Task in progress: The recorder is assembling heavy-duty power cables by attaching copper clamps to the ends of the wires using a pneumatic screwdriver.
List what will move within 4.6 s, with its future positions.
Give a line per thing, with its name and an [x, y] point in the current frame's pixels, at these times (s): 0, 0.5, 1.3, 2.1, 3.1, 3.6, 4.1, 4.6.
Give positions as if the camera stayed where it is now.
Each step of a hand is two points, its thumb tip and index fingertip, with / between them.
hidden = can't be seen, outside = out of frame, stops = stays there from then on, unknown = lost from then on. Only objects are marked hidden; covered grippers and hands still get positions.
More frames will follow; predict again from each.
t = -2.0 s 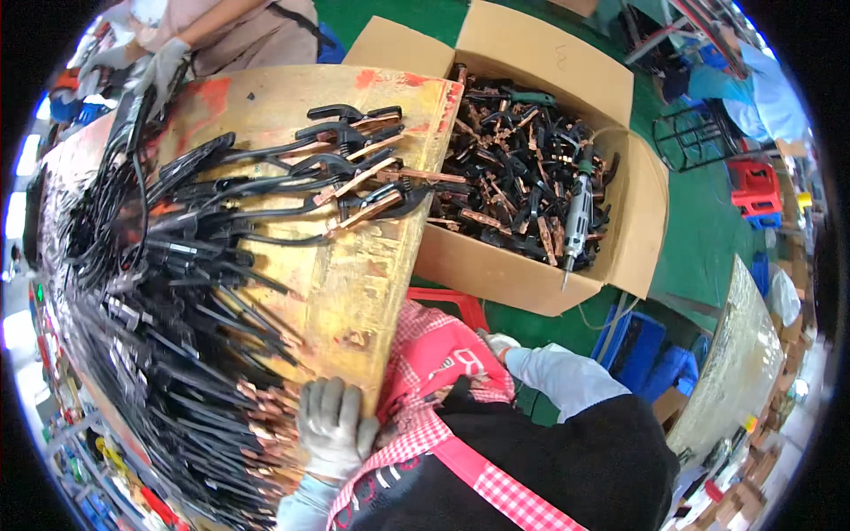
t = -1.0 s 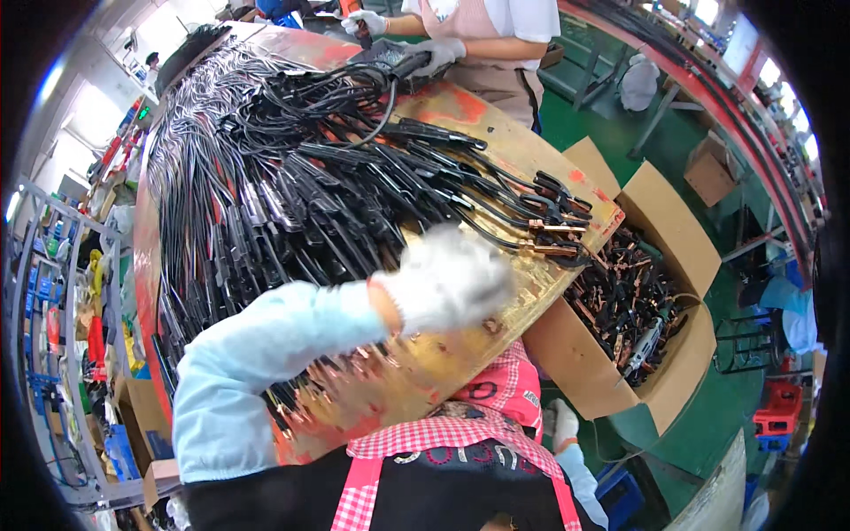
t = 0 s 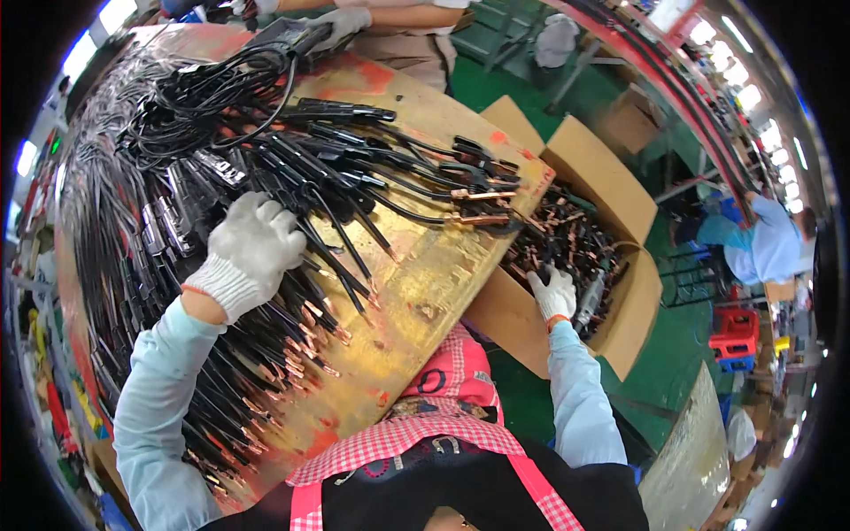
copper clamp with black lever: hidden [601, 279] [538, 247] [436, 265] [450, 272] [426, 266] [414, 266] [411, 262]
black cable with handle sleeve: hidden [281, 267] [293, 268] [319, 227] [331, 221] stops
left hand: [291, 256]/[282, 249] [292, 272]/[285, 261] [333, 294]/[332, 283] [388, 242]/[400, 232] [393, 249]/[391, 255] [390, 258]/[391, 258] [393, 260]/[382, 268] [386, 258]/[379, 259]
right hand: [537, 271]/[551, 266] [621, 279]/[604, 270] [536, 244]/[539, 214] [423, 273]/[432, 251] [441, 280]/[446, 250] [407, 277]/[417, 245] [407, 276]/[410, 247] [398, 273]/[405, 252]

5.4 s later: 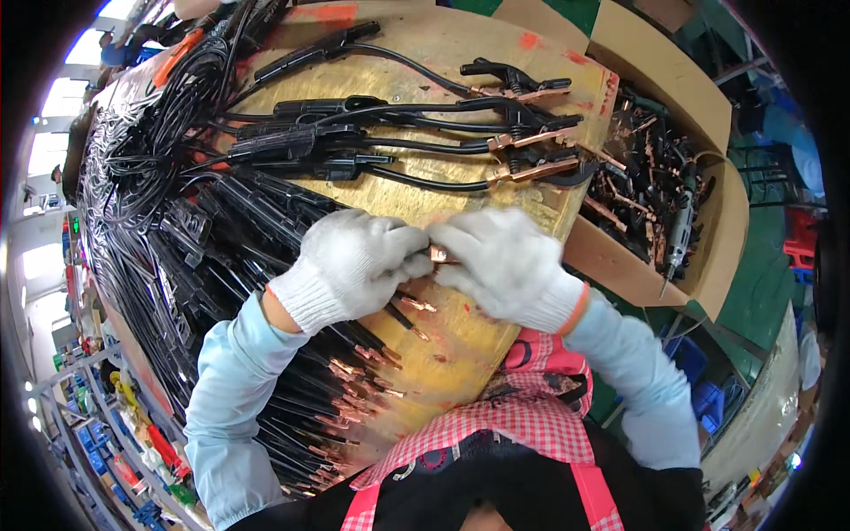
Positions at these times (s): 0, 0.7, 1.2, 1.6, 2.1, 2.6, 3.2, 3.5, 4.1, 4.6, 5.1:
silver pneumatic screwdriver: [683, 226] [691, 237] [717, 212] [651, 205] [649, 203] [708, 204] [683, 242] stops
copper clamp with black lever: [458, 256] [486, 252] [486, 220] [480, 225] [488, 230] [486, 224] [508, 138] [500, 137] stops
copper clamp with black lever: hidden hidden hidden hidden hidden hidden hidden [627, 181] [531, 256] [522, 251] [519, 255]
black cable with handle sleeve: [325, 223] [343, 213] [334, 208] [337, 207] [343, 207] [335, 197] [355, 154] stops
black cable with handle sleeve: hidden hidden hidden hidden hidden hidden hidden [349, 218] [335, 218] [332, 216] [314, 184]
left hand: [409, 281]/[409, 248] [439, 261]/[439, 228] [440, 230]/[437, 208] [441, 241]/[437, 219] [450, 237]/[430, 225] [453, 215]/[440, 200] [463, 161]/[458, 115] [408, 229]/[409, 219] [410, 250]/[407, 229] [403, 252]/[397, 239] [359, 214]/[361, 207]
right hand: [459, 268]/[461, 224] [702, 204]/[701, 204] [614, 183]/[575, 150] [558, 175]/[527, 167] [586, 161]/[560, 146] [695, 159]/[668, 155] [601, 206]/[616, 199] [627, 195]/[631, 198] [533, 266]/[537, 209] [503, 272]/[513, 231] [504, 271]/[513, 240]

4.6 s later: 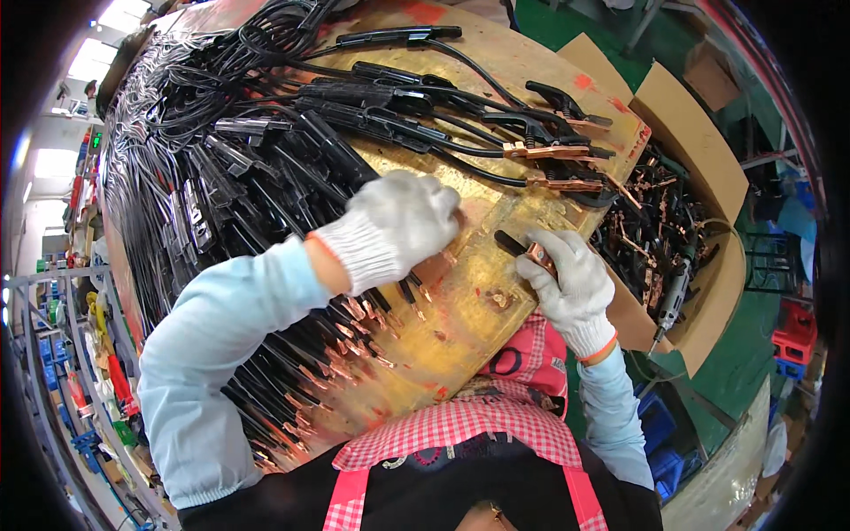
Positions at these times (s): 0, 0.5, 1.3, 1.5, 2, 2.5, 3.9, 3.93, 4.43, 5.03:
silver pneumatic screwdriver: [676, 292] [676, 292] [676, 292] [676, 292] [676, 292] [676, 292] [666, 188] [663, 186] [648, 197] [690, 218]
copper clamp with black lever: [537, 255] [532, 258] [497, 240] [490, 240] [483, 232] [476, 235] [510, 227] stops
black cable with handle sleeve: [375, 183] [364, 151] [367, 176] [368, 176] [358, 171] [357, 176] [363, 168] [366, 167] [371, 170] [373, 165]
left hand: [430, 233]/[426, 220] [398, 189]/[402, 184] [455, 232]/[463, 220] [453, 238]/[453, 229] [447, 236]/[448, 221] [426, 243]/[430, 232] [453, 228]/[457, 214] [455, 228]/[458, 215] [468, 230]/[456, 218] [473, 215]/[465, 204]
right hand: [516, 270]/[532, 236] [516, 269]/[530, 244] [477, 249]/[489, 221] [479, 251]/[488, 223] [471, 245]/[478, 217] [458, 246]/[468, 225] [635, 164]/[585, 137] [627, 165]/[578, 140] [609, 167]/[575, 130] [680, 199]/[655, 158]

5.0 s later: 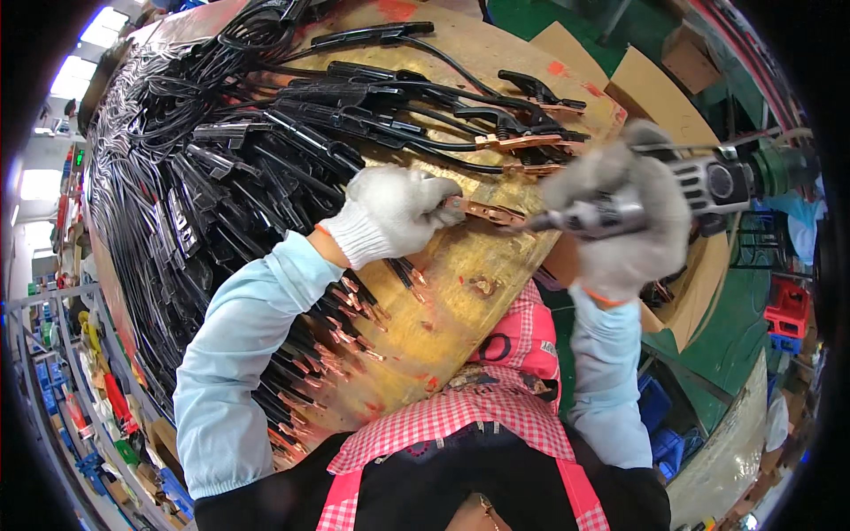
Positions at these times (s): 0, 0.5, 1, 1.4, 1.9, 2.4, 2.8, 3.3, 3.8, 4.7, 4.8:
silver pneumatic screwdriver: [671, 195] [673, 250] [671, 259] [669, 268] stops
copper clamp with black lever: [487, 212] [507, 166] [501, 190] stops
copper clamp with black lever: hidden hidden [658, 253] [579, 259] [515, 253] [517, 250] [497, 254] [491, 252] [470, 249] [466, 247] [483, 250]
black cable with handle sleeve: [352, 163] [367, 137] stops
black cable with handle sleeve: hidden hidden hidden [303, 188] [313, 196] [344, 220] [361, 207] [363, 217] [352, 223] [338, 223] [341, 221]
left hand: [453, 206]/[445, 196] [468, 175]/[478, 153] [379, 209]/[382, 196] [353, 236]/[332, 224] [361, 251]/[337, 229] [390, 234]/[396, 225] [436, 238]/[458, 222] [444, 245]/[454, 235] [438, 249]/[434, 248] [417, 258]/[420, 240] [430, 265]/[434, 230]
right hand: [659, 177]/[632, 139] [654, 250]/[675, 242] [665, 244]/[662, 228] [595, 259]/[611, 226] [510, 266]/[516, 234] [507, 265]/[517, 232] [480, 267]/[494, 244] [472, 265]/[482, 234] [462, 262]/[464, 232] [461, 260]/[472, 213] [562, 224]/[596, 190]

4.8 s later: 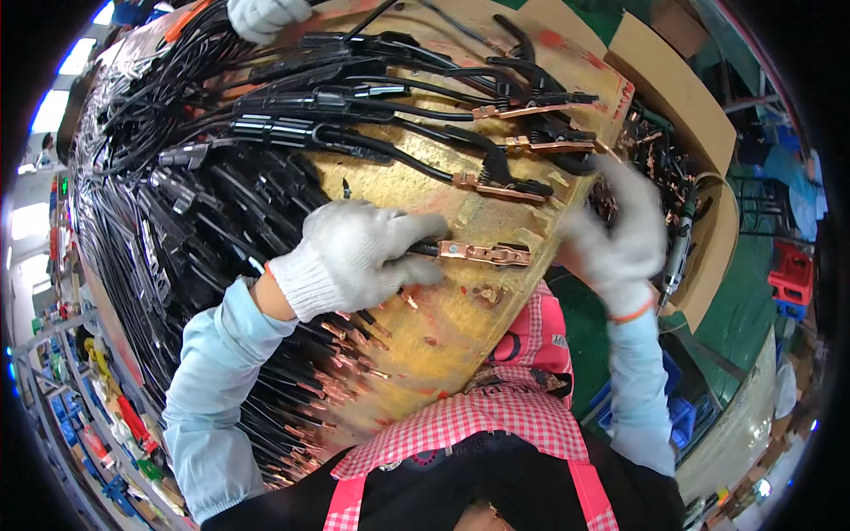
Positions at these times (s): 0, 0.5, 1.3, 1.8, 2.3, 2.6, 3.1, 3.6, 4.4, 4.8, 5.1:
silver pneumatic screwdriver: [679, 250] [684, 254] [673, 235] [644, 264] [697, 243] [681, 252] hidden hidden [676, 252] stops
copper clamp with black lever: [483, 252] [488, 248] [488, 240] [486, 247] [501, 226] [527, 145] stops
copper clamp with black lever: hidden hidden hidden hidden hidden hidden hidden hidden [711, 255] [519, 248] [486, 230]
black cable with handle sleeve: [325, 228] [331, 225] [341, 221] [344, 223] [338, 204] [385, 142] [372, 154] stops
black cable with handle sleeve: hidden hidden hidden hidden hidden hidden hidden [307, 232] [335, 213] [327, 211] [324, 209]
left hand: [426, 274]/[427, 233] [448, 261]/[458, 225] [447, 254]/[434, 232] [447, 256]/[429, 240] [460, 216]/[457, 198] [487, 197]/[485, 131] [365, 197]/[357, 174] [336, 267]/[328, 255] [419, 237]/[417, 222] [440, 224]/[447, 204] [436, 230]/[436, 212]
right hand: [570, 216]/[605, 175] [678, 231]/[682, 226] [556, 210]/[537, 179] [555, 235]/[542, 194] [693, 200]/[685, 196] [664, 249]/[687, 244] [641, 235]/[649, 227] [651, 248]/[643, 226] [719, 235]/[708, 214] [513, 253]/[514, 225] [467, 242]/[475, 208]

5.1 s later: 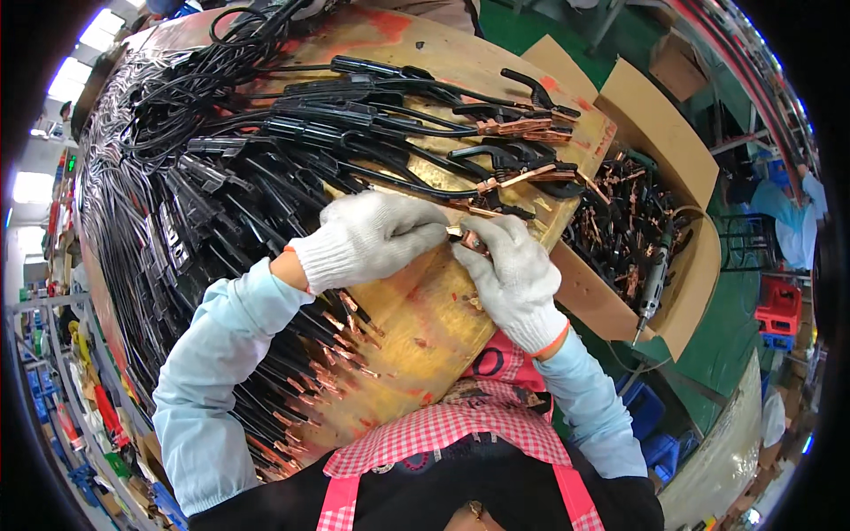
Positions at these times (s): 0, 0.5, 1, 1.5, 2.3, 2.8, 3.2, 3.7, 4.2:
copper clamp with black lever: [478, 244] [470, 253] [451, 259] [468, 306] [468, 306] [472, 263] [462, 265] [454, 268] [444, 261]
black cable with handle sleeve: [339, 212] [336, 220] [335, 230] [333, 225] [330, 222] [336, 220] [335, 222] [338, 227] [330, 233]
left hand: [434, 239]/[436, 226] [431, 254]/[430, 243] [427, 256]/[420, 258] [418, 247]/[418, 243] [415, 258]/[415, 256] [426, 257]/[425, 258] [423, 256]/[425, 254] [423, 270]/[418, 269] [405, 268]/[405, 254]
right hand: [461, 255]/[470, 224] [454, 267]/[459, 239] [446, 271]/[444, 247] [451, 272]/[459, 243] [442, 270]/[443, 257] [458, 279]/[465, 246] [443, 279]/[451, 245] [446, 278]/[454, 254] [439, 273]/[443, 248]

